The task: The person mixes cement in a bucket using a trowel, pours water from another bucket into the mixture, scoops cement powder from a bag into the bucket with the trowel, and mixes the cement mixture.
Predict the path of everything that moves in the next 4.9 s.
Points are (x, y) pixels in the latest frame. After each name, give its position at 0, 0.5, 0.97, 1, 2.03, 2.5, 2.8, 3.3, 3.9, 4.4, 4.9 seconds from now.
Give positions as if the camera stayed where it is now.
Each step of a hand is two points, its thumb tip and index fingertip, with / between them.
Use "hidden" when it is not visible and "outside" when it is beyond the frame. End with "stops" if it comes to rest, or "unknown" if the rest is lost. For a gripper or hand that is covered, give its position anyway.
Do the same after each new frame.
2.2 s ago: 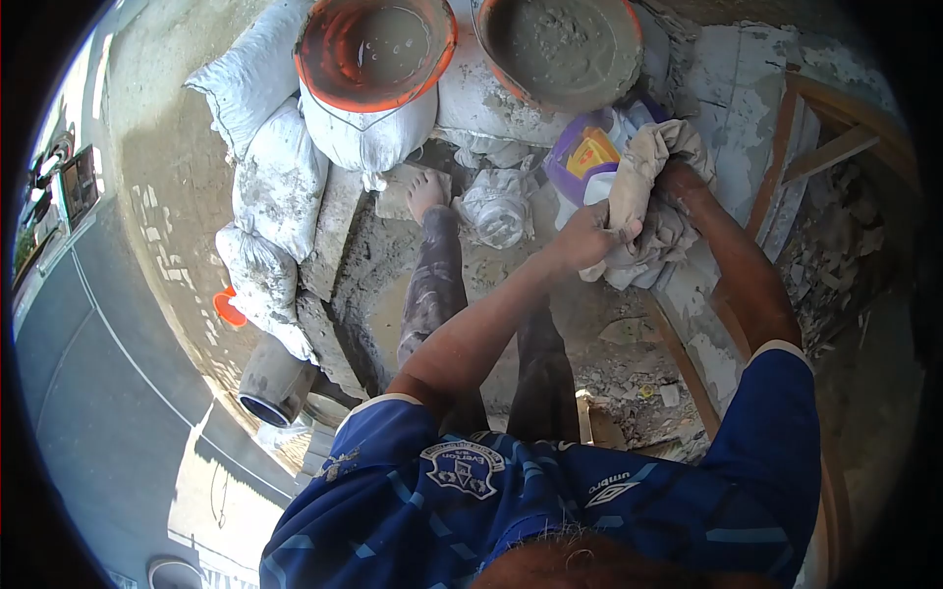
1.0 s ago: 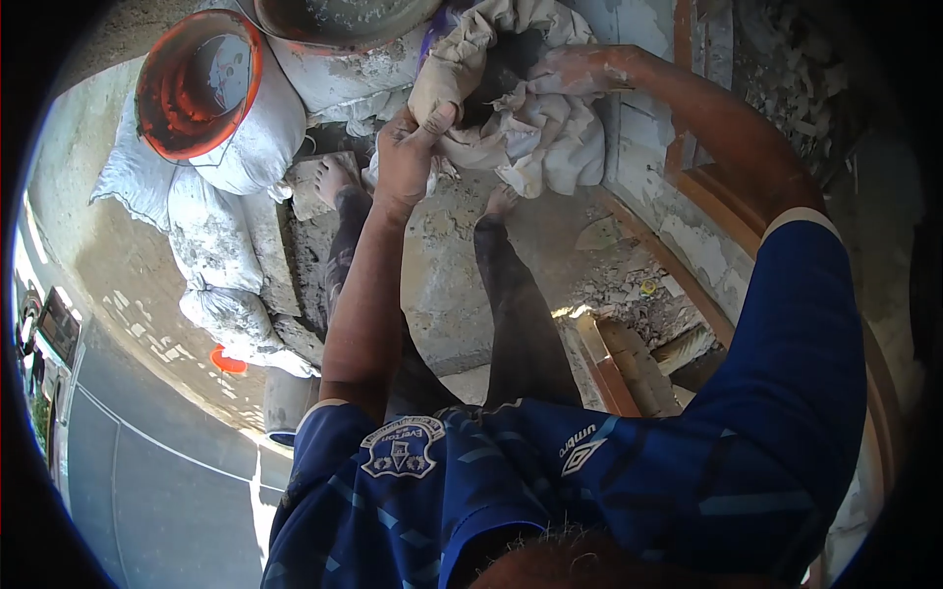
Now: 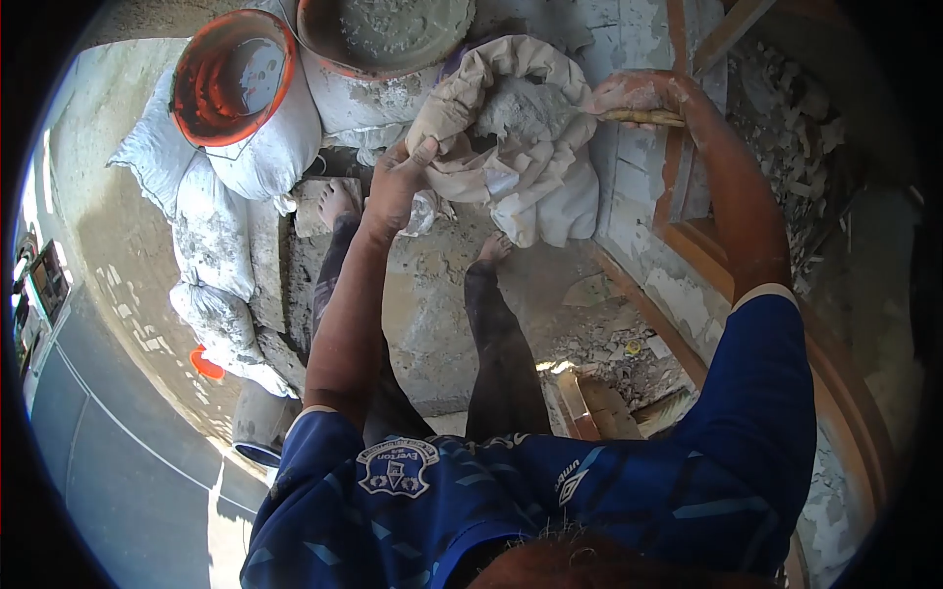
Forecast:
wooden-handled metal trowel: (567, 110) (619, 138) (433, 8) (429, 8) (647, 78) (604, 159) (413, 107) (502, 102) (559, 99) (516, 218) hidden
purple paper cement bag: (501, 118) (495, 110) (447, 110) (446, 110) (493, 106) (511, 122) (534, 122) (483, 132) (501, 171) (474, 278) (273, 547)
left hand: (432, 141)/(443, 134) (436, 133)/(444, 136) (437, 136)/(443, 138) (436, 136)/(442, 139) (454, 123)/(424, 138) (456, 122)/(465, 132) (383, 163)/(468, 161) (374, 257)/(410, 257) (372, 241)/(394, 243) (367, 211)/(390, 214) (260, 507)/(208, 416)
right hand: (588, 111)/(612, 120) (646, 152)/(645, 170) (451, 27)/(473, 49) (445, 27)/(468, 47) (638, 137)/(648, 155) (553, 221)/(579, 207) (450, 196)/(488, 146) (485, 178)/(520, 158) (543, 200)/(568, 170) (528, 373)/(554, 320) outside/(170, 549)

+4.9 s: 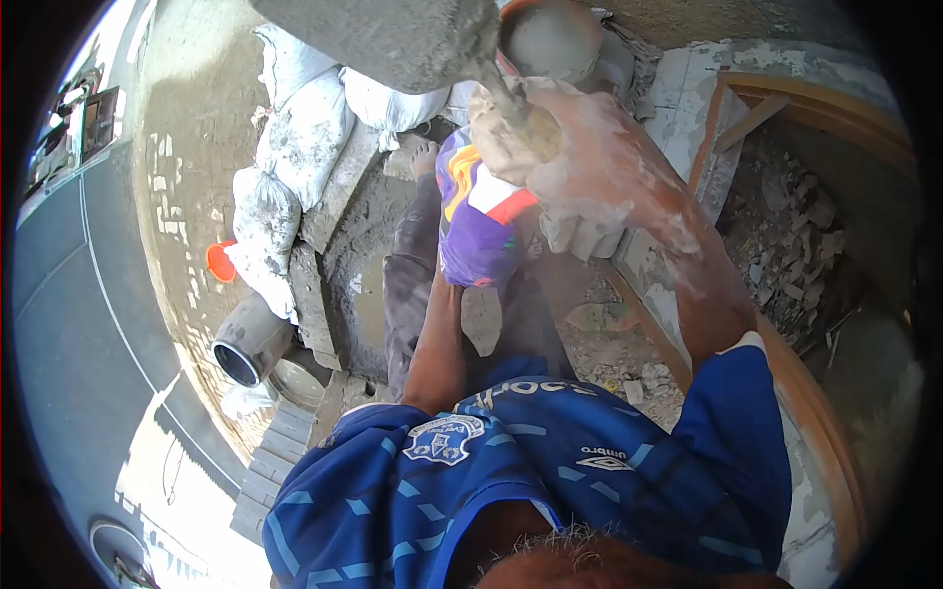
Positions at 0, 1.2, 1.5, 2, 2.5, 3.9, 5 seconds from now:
wooden-handled metal trowel: (442, 52) outside outside outside outside (452, 105) (385, 136)
purple paper cement bag: (486, 199) (381, 51) (383, 49) (385, 34) (367, 30) (357, 30) (351, 59)
left hand: (499, 173)/(482, 135) (328, 123)/(332, 108) (310, 112)/(321, 101) (305, 91)/(308, 78) (299, 87)/(288, 77) (282, 58)/(284, 47) (280, 119)/(269, 97)
right hand: (529, 148)/(534, 113) outside outside outside outside (402, 108)/(414, 114) (390, 107)/(375, 101)

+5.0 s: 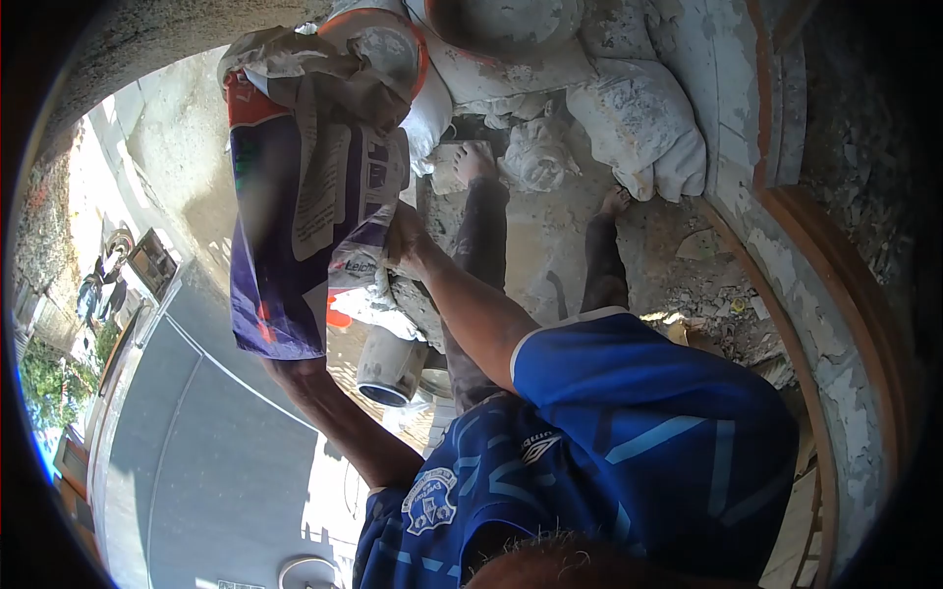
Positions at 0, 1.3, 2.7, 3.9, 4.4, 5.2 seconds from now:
wooden-handled metal trowel: (398, 228) (417, 179) (410, 147) (375, 134) (360, 109) (360, 128)
purple paper cement bag: (306, 191) (318, 173) (334, 144) (294, 153) (283, 130) (308, 115)
left hand: (289, 313)/(265, 293) (267, 270)/(252, 248) (290, 224)/(274, 200) (267, 246)/(246, 217) (222, 219)/(215, 200) (234, 218)/(208, 180)
right hand: (384, 194)/(365, 200) (389, 190)/(368, 191) (353, 187)/(365, 178) (331, 206)/(336, 195) (312, 175)/(322, 160) (312, 167)/(321, 157)

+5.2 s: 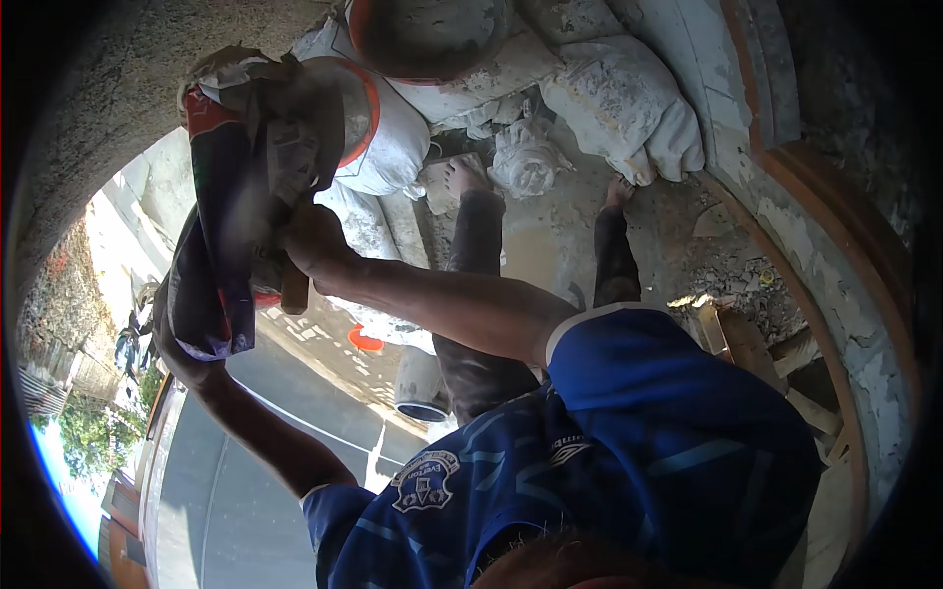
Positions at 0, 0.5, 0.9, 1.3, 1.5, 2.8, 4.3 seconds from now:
wooden-handled metal trowel: (302, 191) (309, 210) (320, 200) (329, 167) (353, 175) (243, 201) hidden
purple paper cement bag: (250, 194) (247, 219) (252, 231) (266, 228) (293, 233) (374, 233) (715, 73)
left hand: (208, 299)/(181, 272) (215, 329)/(191, 308) (238, 342)/(205, 328) (291, 325)/(261, 317) (322, 322)/(290, 316) (414, 267)/(417, 257) outside
right hand: (266, 239)/(275, 226) (277, 261)/(287, 246) (277, 267)/(300, 242) (297, 248)/(314, 227) (335, 247)/(347, 224) (319, 201)/(299, 181) (848, 146)/(855, 93)

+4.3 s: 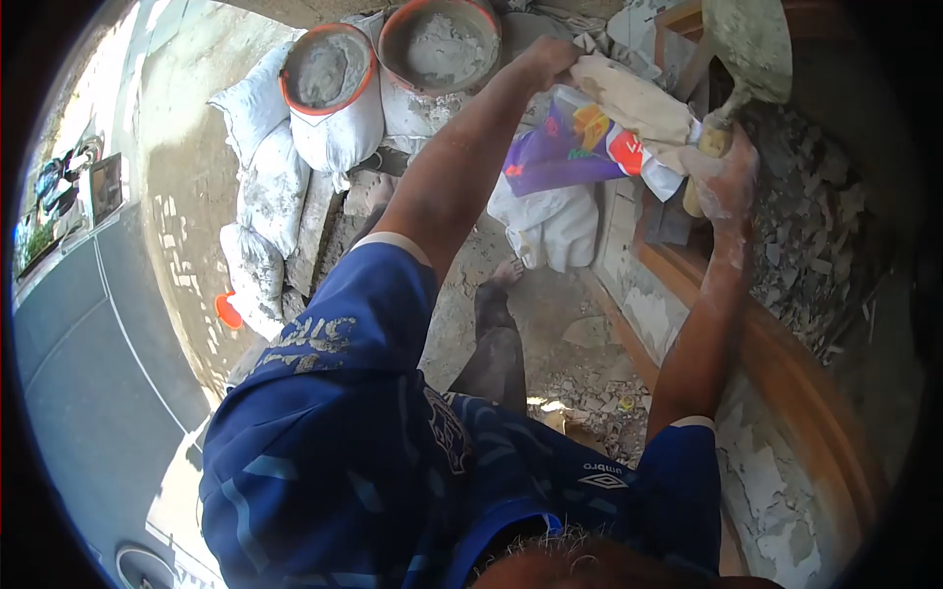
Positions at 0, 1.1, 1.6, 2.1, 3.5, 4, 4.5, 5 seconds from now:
wooden-handled metal trowel: (744, 71) (568, 98) (449, 57) (433, 50) (440, 74) (434, 56) (442, 17) (423, 2)
purple paper cement bag: (601, 135) (535, 108) (502, 74) stops
left hand: (578, 56)/(585, 63) (542, 126)/(517, 115) (391, 131)/(392, 136) (398, 82)/(407, 89) (400, 72)/(410, 77) (402, 67)/(413, 73) (396, 62)/(406, 68) (392, 56)/(400, 63)
right hand: (673, 146)/(692, 116) (551, 153)/(575, 140) (455, 80)/(462, 82) (445, 70)/(451, 75) (445, 79)/(450, 78) (435, 66)/(442, 67) (455, 35)/(465, 37) (442, 21)/(451, 20)

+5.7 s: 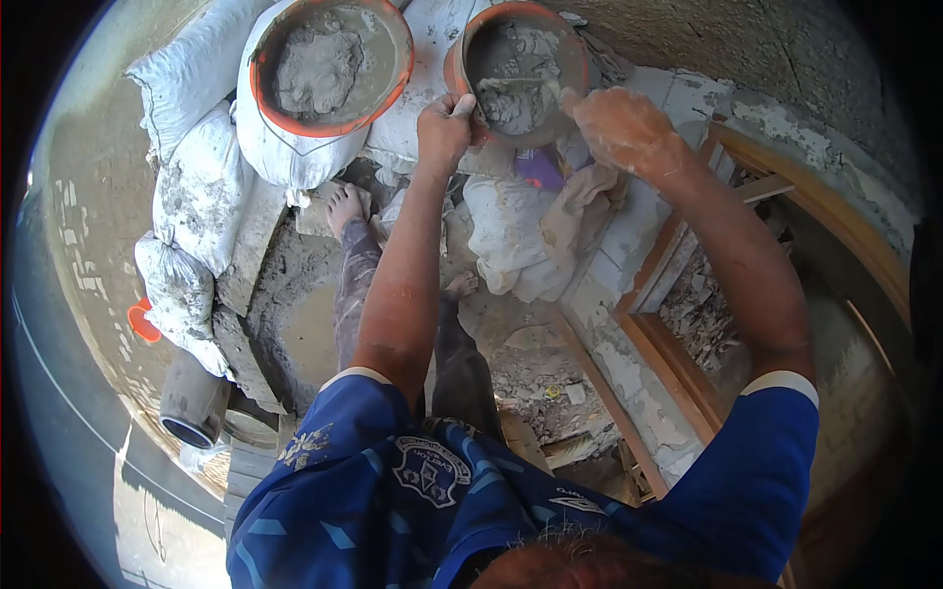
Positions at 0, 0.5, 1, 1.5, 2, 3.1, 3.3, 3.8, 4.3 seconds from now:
wooden-handled metal trowel: (536, 84) (571, 124) (502, 118) (530, 107) (515, 95) (560, 125) (537, 139) (527, 118) (538, 112)
right hand: (577, 111)/(581, 109) (583, 138)/(583, 135) (519, 141)/(502, 129) (521, 154)/(521, 140) (524, 138)/(526, 116) (577, 146)/(577, 142) (553, 160)/(542, 155) (543, 142)/(528, 125) (555, 159)/(554, 137)

